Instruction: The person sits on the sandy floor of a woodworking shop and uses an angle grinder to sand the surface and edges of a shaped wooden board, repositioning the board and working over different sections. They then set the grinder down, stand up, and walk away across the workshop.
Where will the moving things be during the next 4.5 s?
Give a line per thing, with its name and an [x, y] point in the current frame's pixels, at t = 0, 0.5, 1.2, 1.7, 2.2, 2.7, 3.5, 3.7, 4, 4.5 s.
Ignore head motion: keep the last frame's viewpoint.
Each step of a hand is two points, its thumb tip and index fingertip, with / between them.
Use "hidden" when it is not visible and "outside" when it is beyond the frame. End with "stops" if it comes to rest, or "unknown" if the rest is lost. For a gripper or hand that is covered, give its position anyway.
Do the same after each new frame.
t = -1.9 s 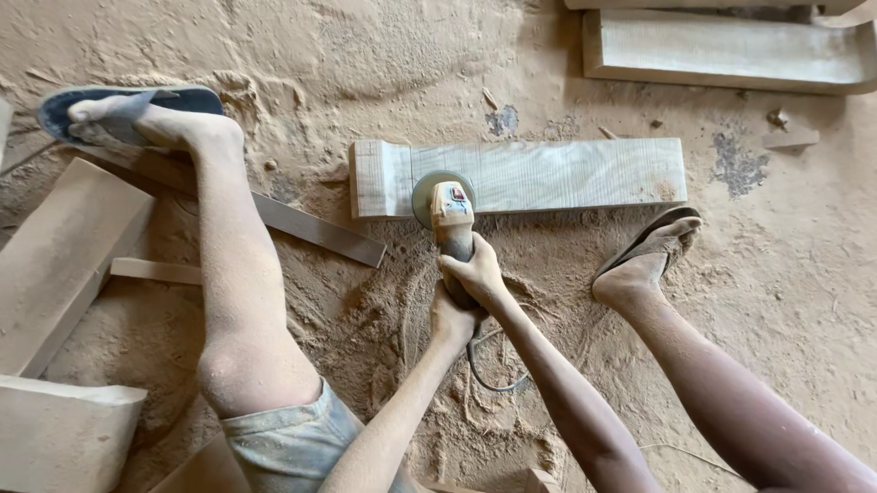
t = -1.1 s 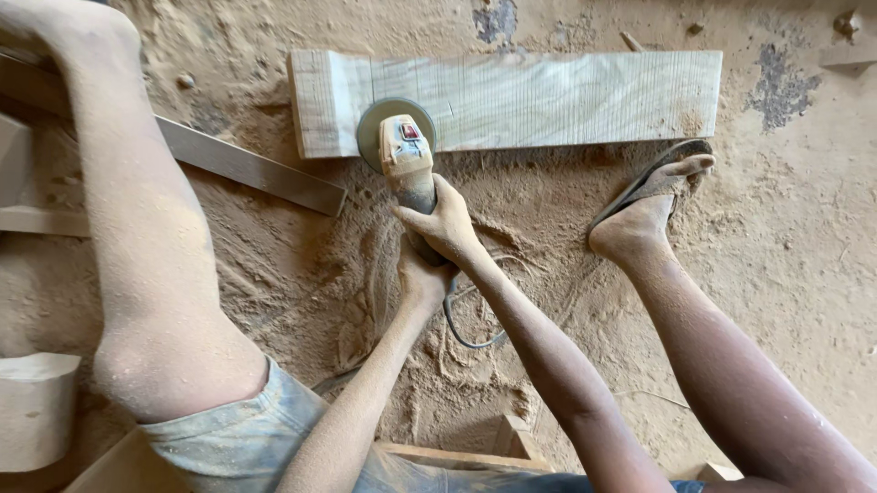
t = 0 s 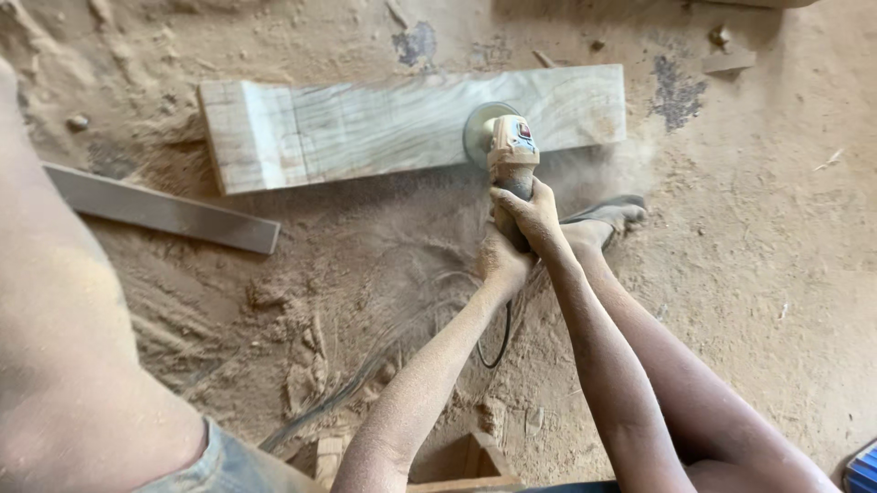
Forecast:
dusty angle grinder: [511, 167] [589, 160] [363, 197] [343, 184] [346, 183] [439, 191] [339, 139] [337, 144] [353, 187] [413, 192]
left hand: [543, 238]/[506, 216] [587, 224]/[556, 203] [419, 260]/[386, 249] [371, 256]/[362, 230] [375, 246]/[369, 229] [416, 226]/[436, 207] [357, 186]/[357, 167] [366, 195]/[363, 185] [392, 249]/[382, 242] [430, 260]/[413, 238]
right hand: [492, 186]/[498, 177] [562, 154]/[565, 156] [346, 224]/[367, 204] [318, 211]/[331, 196] [320, 210]/[340, 192] [411, 206]/[424, 199] [306, 156]/[327, 144] [308, 164]/[330, 150] [334, 216]/[352, 197] [388, 216]/[400, 206]

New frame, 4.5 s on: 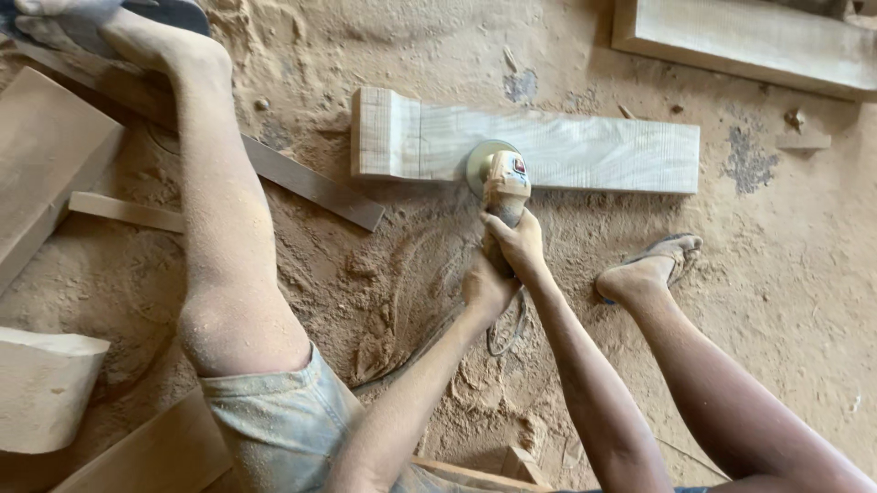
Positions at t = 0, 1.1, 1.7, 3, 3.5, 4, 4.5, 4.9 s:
dusty angle grinder: [506, 200] [458, 211] [444, 194] [464, 188] [448, 167] [473, 173] [445, 163] [474, 171]
left hand: [508, 261]/[496, 240] [367, 221]/[355, 154] [376, 228]/[351, 157] [475, 283]/[464, 259] [475, 245]/[435, 220] [488, 252]/[461, 225] [470, 244]/[440, 217] [487, 245]/[465, 215]
right hand: [484, 214]/[492, 210] [440, 228]/[452, 217] [428, 210]/[438, 201] [446, 201]/[457, 196] [430, 183]/[438, 176] [451, 183]/[460, 184] [428, 178]/[436, 173] [456, 178]/[461, 180]

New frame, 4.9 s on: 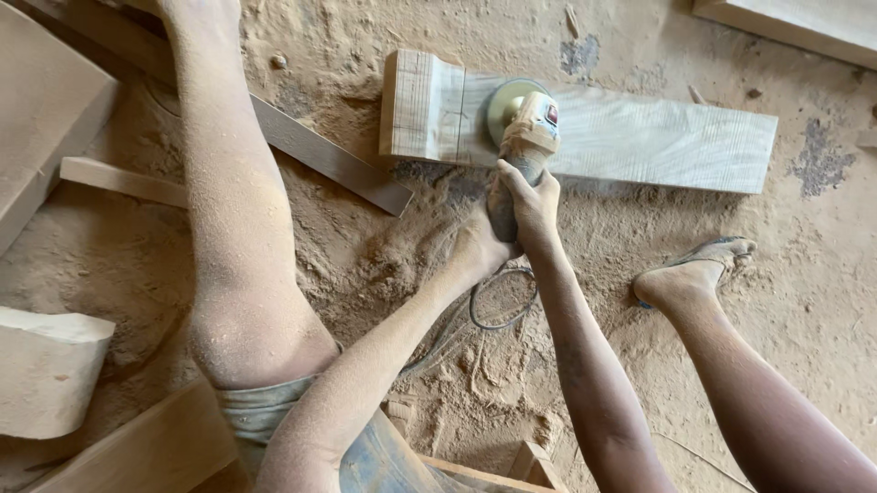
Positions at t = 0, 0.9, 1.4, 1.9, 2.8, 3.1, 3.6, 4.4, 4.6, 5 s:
dusty angle grinder: [523, 156] [527, 163] [494, 182] [499, 192] [487, 197] [492, 205] [484, 200] [488, 206] [494, 217] [493, 196]
left hand: [530, 242]/[507, 204] [532, 246]/[504, 209] [519, 272]/[484, 241] [514, 284]/[475, 248] [508, 288]/[469, 253] [516, 297]/[482, 262] [513, 290]/[476, 260] [514, 294]/[477, 263] [523, 309]/[491, 273] [511, 271]/[486, 250]
right hand: [503, 163]/[505, 163] [508, 175]/[509, 177] [476, 200]/[483, 193] [482, 212]/[485, 206] [468, 218]/[476, 207] [470, 224]/[483, 215] [465, 222]/[476, 211] [466, 230]/[476, 219] [474, 238]/[489, 227] [472, 218]/[483, 210]

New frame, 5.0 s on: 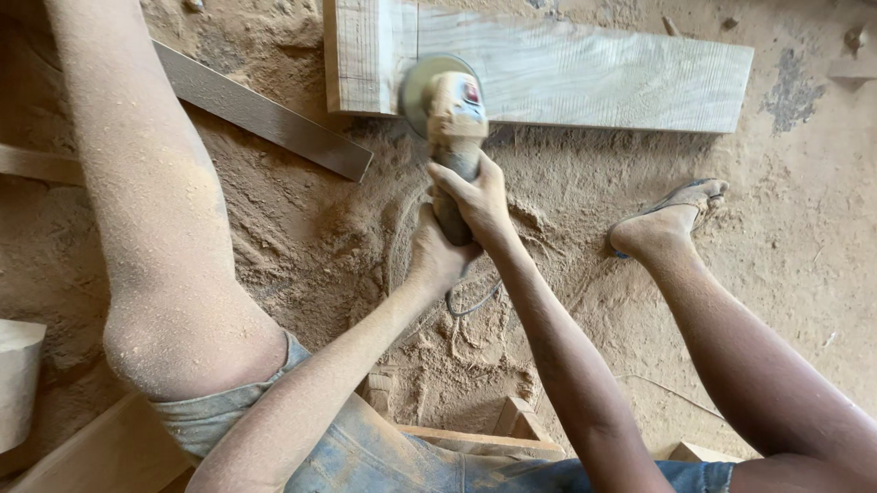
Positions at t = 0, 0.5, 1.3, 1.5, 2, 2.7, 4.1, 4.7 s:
dusty angle grinder: [456, 144] [488, 143] [483, 130] [477, 120] [461, 112] [461, 122] [453, 86] [443, 69]
left hand: [481, 224]/[453, 204] [498, 240]/[465, 207] [495, 232]/[463, 201] [494, 221]/[451, 184] [488, 218]/[460, 195] [489, 222]/[452, 197] [479, 191]/[449, 161] [467, 182]/[425, 148]
right hand: [436, 170]/[447, 160] [463, 159]/[470, 155] [460, 148]/[469, 143] [453, 139]/[459, 134] [436, 134]/[450, 129] [436, 142]/[449, 135] [431, 109]/[443, 103] [425, 93]/[429, 94]

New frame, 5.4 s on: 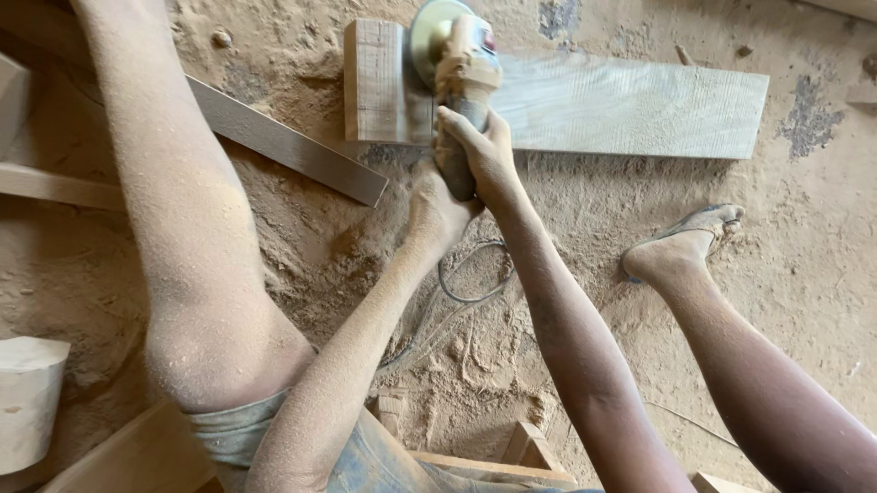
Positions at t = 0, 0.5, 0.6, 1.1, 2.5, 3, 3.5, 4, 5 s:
dusty angle grinder: [465, 93] [480, 124] [471, 127] [489, 140] [459, 170] [477, 172] [476, 172] [462, 173] [489, 189]
left hand: [484, 201]/[440, 162] [496, 225]/[455, 188] [494, 227]/[447, 189] [503, 244]/[478, 214] [492, 263]/[449, 234] [497, 270]/[454, 239] [504, 271]/[466, 237] [499, 266]/[456, 239] [514, 283]/[476, 250]
right hand: [446, 116]/[449, 114] [461, 144]/[463, 143] [453, 148]/[454, 147] [463, 158]/[475, 156] [442, 198]/[447, 185] [459, 198]/[462, 189] [453, 199]/[465, 186] [444, 205]/[452, 188] [466, 214]/[476, 202]

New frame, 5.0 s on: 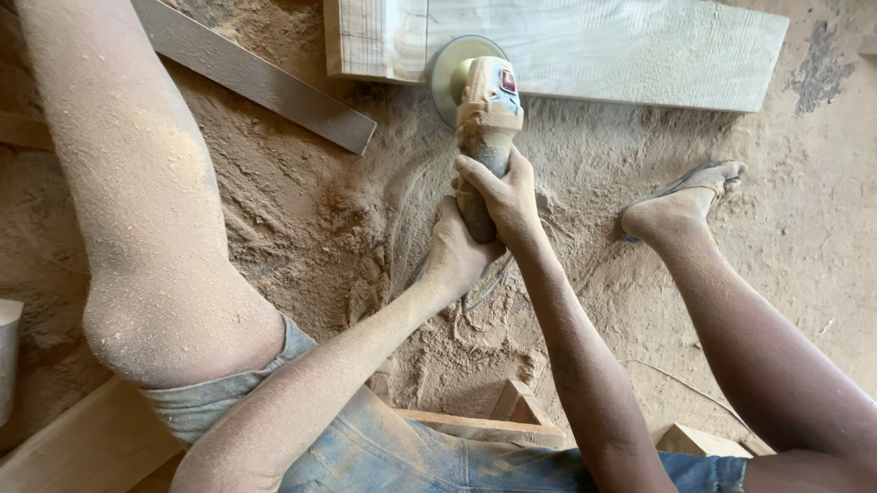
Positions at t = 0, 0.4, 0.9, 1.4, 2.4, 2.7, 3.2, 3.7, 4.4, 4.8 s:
dusty angle grinder: [485, 133] [467, 132] [460, 135] [482, 125] [490, 120] [453, 95] [512, 96] [600, 72] [567, 109] [507, 93]
pale shaped wooden board: [554, 44] [554, 44] [554, 44] [554, 44] [554, 44] [554, 44] [554, 44] [607, 64] [611, 56] [630, 36]
left hand: [509, 236]/[469, 201] [504, 236]/[464, 206] [500, 233]/[456, 206] [497, 234]/[456, 202] [501, 224]/[460, 188] [488, 204]/[444, 171] [515, 211]/[484, 164] [388, 94]/outside [415, 136]/[391, 18] [493, 223]/[466, 183]
right hand: [460, 160]/[470, 148] [444, 167]/[458, 149] [442, 170]/[452, 152] [460, 155]/[463, 142] [465, 142]/[474, 130] [434, 125]/[448, 110] [487, 119]/[496, 108] [572, 92]/[576, 77] [543, 130]/[548, 116] [489, 117]/[498, 102]

